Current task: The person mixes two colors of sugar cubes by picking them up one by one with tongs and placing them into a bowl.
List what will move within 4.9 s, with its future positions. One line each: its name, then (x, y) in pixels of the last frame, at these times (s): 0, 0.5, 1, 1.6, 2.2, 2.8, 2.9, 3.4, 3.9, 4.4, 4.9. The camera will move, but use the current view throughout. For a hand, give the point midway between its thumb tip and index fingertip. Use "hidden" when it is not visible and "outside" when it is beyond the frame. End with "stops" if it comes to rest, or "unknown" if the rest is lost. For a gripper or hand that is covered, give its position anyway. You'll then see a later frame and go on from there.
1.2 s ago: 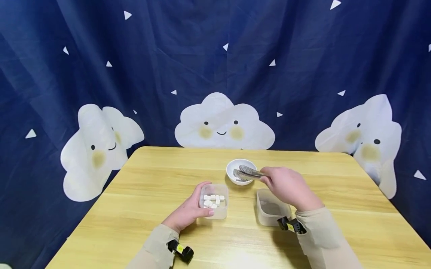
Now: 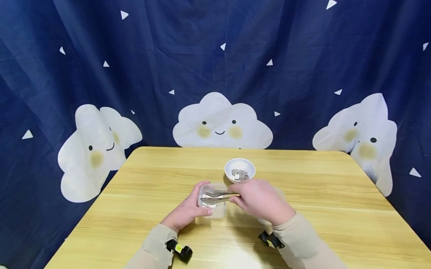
metal tongs: (222, 197) (220, 198) (220, 195) (219, 197) (223, 188) (241, 169) (244, 169) (252, 170) (244, 169) (226, 190) (221, 195)
white sugar cube: hidden hidden hidden (204, 195) (207, 186) (226, 166) (230, 166) (239, 167) hidden hidden hidden
right hand: (229, 199) (228, 202) (228, 199) (225, 200) (230, 192) (250, 175) (253, 174) (261, 177) (254, 176) (234, 191) (228, 197)

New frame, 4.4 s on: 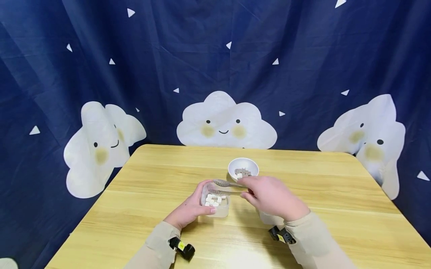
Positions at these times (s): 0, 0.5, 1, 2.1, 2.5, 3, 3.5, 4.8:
metal tongs: (230, 189) (225, 194) (221, 198) (222, 194) (220, 196) (222, 193) (233, 180) (242, 176)
white sugar cube: hidden hidden hidden hidden hidden (208, 197) (219, 182) hidden
right hand: (237, 190) (232, 197) (228, 199) (230, 196) (228, 198) (230, 196) (245, 184) (251, 180)

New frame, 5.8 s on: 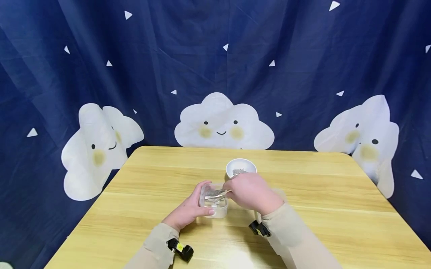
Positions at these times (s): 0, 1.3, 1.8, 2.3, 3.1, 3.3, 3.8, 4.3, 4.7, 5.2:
metal tongs: (219, 194) (219, 194) (228, 184) (251, 168) (251, 164) (241, 167) (226, 190) (219, 194) (220, 194) (232, 178)
white sugar cube: hidden (207, 196) (212, 184) (236, 167) (240, 173) hidden hidden hidden hidden hidden
white sugar cube: hidden hidden hidden hidden hidden hidden hidden hidden (207, 196) (218, 178)
right hand: (227, 196) (227, 196) (237, 187) (259, 172) (259, 173) (248, 172) (232, 194) (227, 198) (227, 198) (240, 182)

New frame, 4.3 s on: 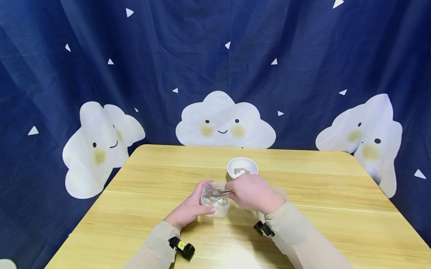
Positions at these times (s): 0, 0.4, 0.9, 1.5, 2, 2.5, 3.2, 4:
metal tongs: (220, 194) (222, 193) (233, 177) (254, 171) (258, 171) (251, 173) (231, 185) (225, 189)
white sugar cube: hidden (209, 195) (220, 177) (241, 169) (246, 176) hidden hidden hidden
right hand: (229, 197) (229, 197) (242, 181) (261, 176) (265, 176) (259, 176) (241, 187) (233, 194)

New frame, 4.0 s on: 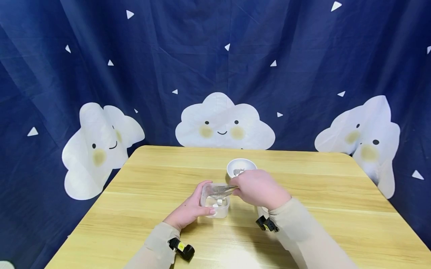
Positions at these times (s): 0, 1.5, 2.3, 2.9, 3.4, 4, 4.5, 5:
metal tongs: (225, 190) (233, 176) (253, 170) (241, 176) (227, 190) (220, 196) stops
white sugar cube: hidden (219, 175) (240, 167) hidden hidden hidden hidden hidden
right hand: (233, 195) (242, 178) (261, 176) (251, 181) (235, 193) (226, 199) (227, 194) (227, 193)

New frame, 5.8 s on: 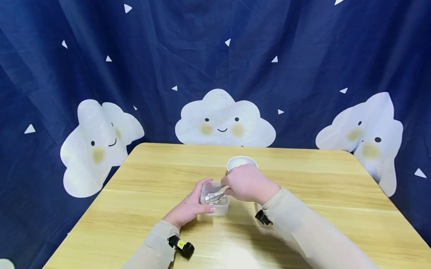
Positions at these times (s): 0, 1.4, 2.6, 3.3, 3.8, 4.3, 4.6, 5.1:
metal tongs: (218, 194) (256, 172) (229, 188) (220, 191) (220, 194) (230, 181) (243, 173) (256, 168)
white sugar cube: (207, 199) (241, 171) hidden hidden hidden hidden hidden hidden
white sugar cube: hidden hidden hidden hidden hidden (217, 183) (229, 174) (244, 168)
right hand: (227, 192) (263, 176) (239, 192) (229, 195) (229, 196) (241, 186) (252, 175) (265, 174)

